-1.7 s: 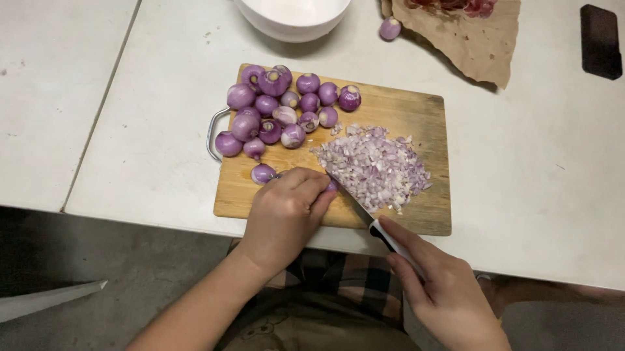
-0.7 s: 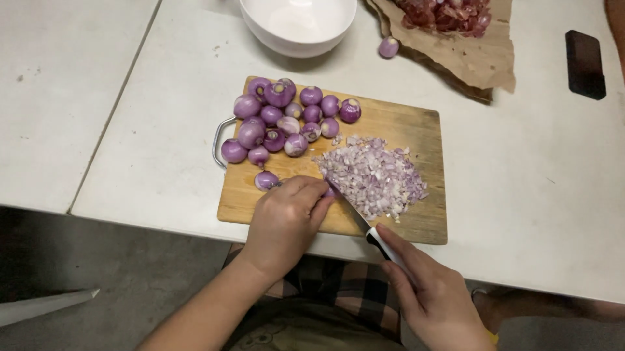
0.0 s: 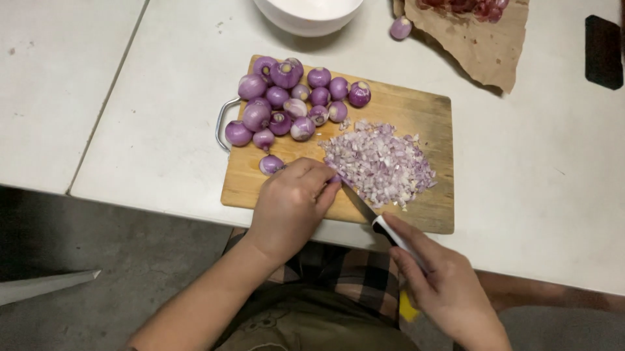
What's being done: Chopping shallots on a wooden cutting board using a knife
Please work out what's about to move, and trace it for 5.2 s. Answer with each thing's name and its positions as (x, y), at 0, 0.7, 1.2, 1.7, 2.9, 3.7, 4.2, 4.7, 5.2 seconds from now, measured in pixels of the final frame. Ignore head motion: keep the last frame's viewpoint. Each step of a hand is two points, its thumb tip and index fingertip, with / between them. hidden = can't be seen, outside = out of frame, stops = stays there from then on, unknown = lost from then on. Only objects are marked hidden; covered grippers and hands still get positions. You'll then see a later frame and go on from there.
knife with black and white handle: (378, 222) (365, 211) (377, 221) (374, 218) (372, 218) (382, 224) (431, 194) (450, 205) (482, 224)
left hand: (336, 181)/(331, 178) (334, 182)/(329, 181) (337, 183)/(332, 180) (336, 182)/(333, 179) (338, 182)/(336, 181) (334, 184)/(329, 186) (378, 150)/(392, 146) (411, 174)/(402, 171) (364, 157)/(384, 160)
right hand: (397, 255)/(389, 217) (381, 248)/(375, 208) (397, 253)/(386, 215) (390, 255)/(384, 214) (387, 254)/(381, 215) (402, 256)/(391, 217) (443, 228)/(452, 205) (460, 241)/(471, 213) (494, 265)/(507, 241)

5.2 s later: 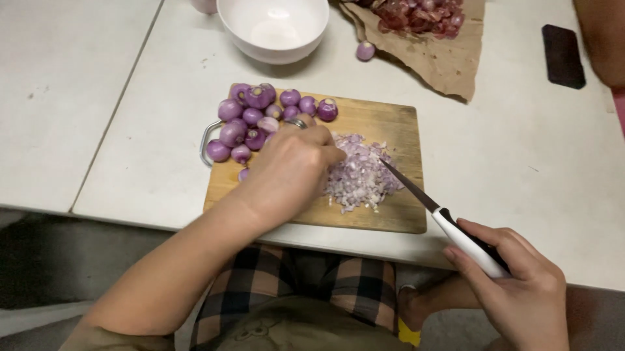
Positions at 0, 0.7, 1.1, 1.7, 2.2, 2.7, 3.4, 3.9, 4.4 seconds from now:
knife with black and white handle: (436, 212) (345, 210) (335, 211) (354, 215) (348, 213) (360, 216) (384, 229) (435, 205) (445, 193)
purple shallot half: (244, 175) (256, 177) (284, 186) (278, 187) (285, 188) (286, 186) stops
left hand: (321, 158)/(341, 159) (256, 179)/(256, 172) (280, 188)/(280, 180) (286, 195)/(299, 179) (286, 193)/(286, 178) (286, 192)/(285, 179) stops
right hand: (450, 249)/(459, 226) (364, 241)/(357, 209) (354, 241)/(346, 210) (373, 246)/(366, 214) (364, 242)/(362, 216) (375, 240)/(377, 218) (405, 253)/(401, 227) (439, 236)/(452, 208) (439, 224)/(460, 204)

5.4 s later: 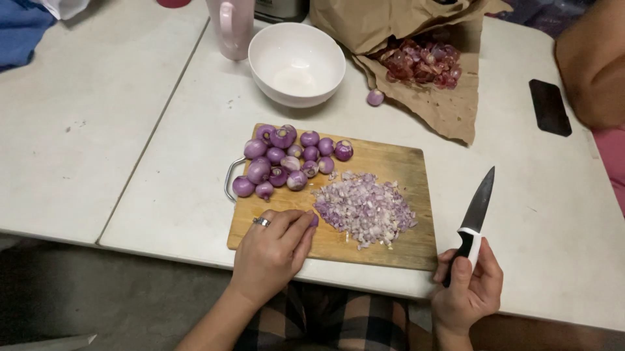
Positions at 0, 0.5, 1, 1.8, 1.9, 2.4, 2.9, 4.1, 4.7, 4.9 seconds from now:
knife with black and white handle: (470, 231) (470, 231) (473, 232) (473, 224) (478, 222) (482, 224) (476, 218) (484, 219) stops
right hand: (461, 260)/(484, 244) (461, 259)/(484, 243) (464, 261)/(485, 246) (466, 251)/(488, 234) (472, 250)/(490, 236) (476, 252)/(495, 238) (471, 246)/(487, 231) (480, 249)/(495, 233) stops

